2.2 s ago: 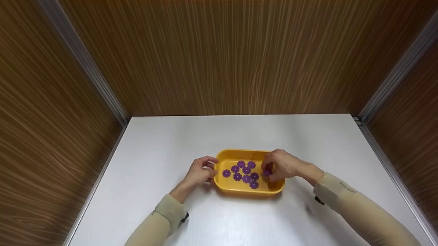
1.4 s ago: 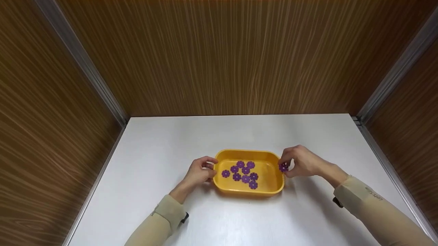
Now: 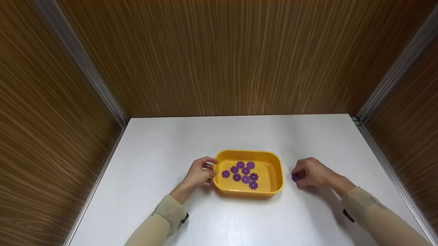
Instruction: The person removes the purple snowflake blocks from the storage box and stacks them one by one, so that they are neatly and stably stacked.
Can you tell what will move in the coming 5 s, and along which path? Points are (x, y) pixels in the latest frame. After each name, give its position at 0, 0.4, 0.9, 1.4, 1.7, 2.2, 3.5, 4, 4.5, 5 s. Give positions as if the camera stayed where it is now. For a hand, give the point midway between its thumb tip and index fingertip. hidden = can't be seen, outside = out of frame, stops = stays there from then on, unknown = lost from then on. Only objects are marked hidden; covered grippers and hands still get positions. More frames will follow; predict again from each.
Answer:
right hand: (298, 179) (297, 178) (298, 172) (289, 164) (279, 165) (266, 169) (256, 176) stops

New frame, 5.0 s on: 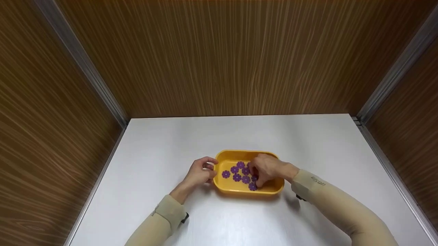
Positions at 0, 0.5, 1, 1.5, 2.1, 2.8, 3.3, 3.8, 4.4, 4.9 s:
purple snowflake block: (255, 178) (256, 176) (263, 172) (274, 169) (288, 171) (297, 177) stops
right hand: (258, 179) (258, 178) (263, 172) (276, 169) (290, 171) (299, 178) (299, 178) (298, 179) (299, 178) (294, 166)

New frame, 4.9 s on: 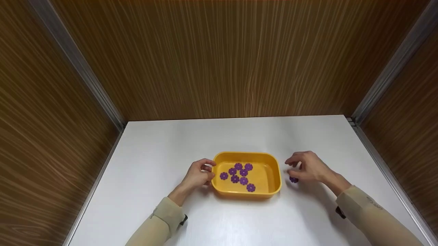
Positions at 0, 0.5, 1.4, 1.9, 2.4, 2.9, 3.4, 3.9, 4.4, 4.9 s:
purple snowflake block: (250, 187) (250, 187) (250, 187) (250, 187) (250, 187) (251, 187) (251, 186) (251, 182) (257, 177) (266, 172)
right hand: (291, 167) (274, 165) (256, 181) (253, 186) (252, 187) (253, 185) (254, 186) (253, 182) (260, 176) (268, 171)

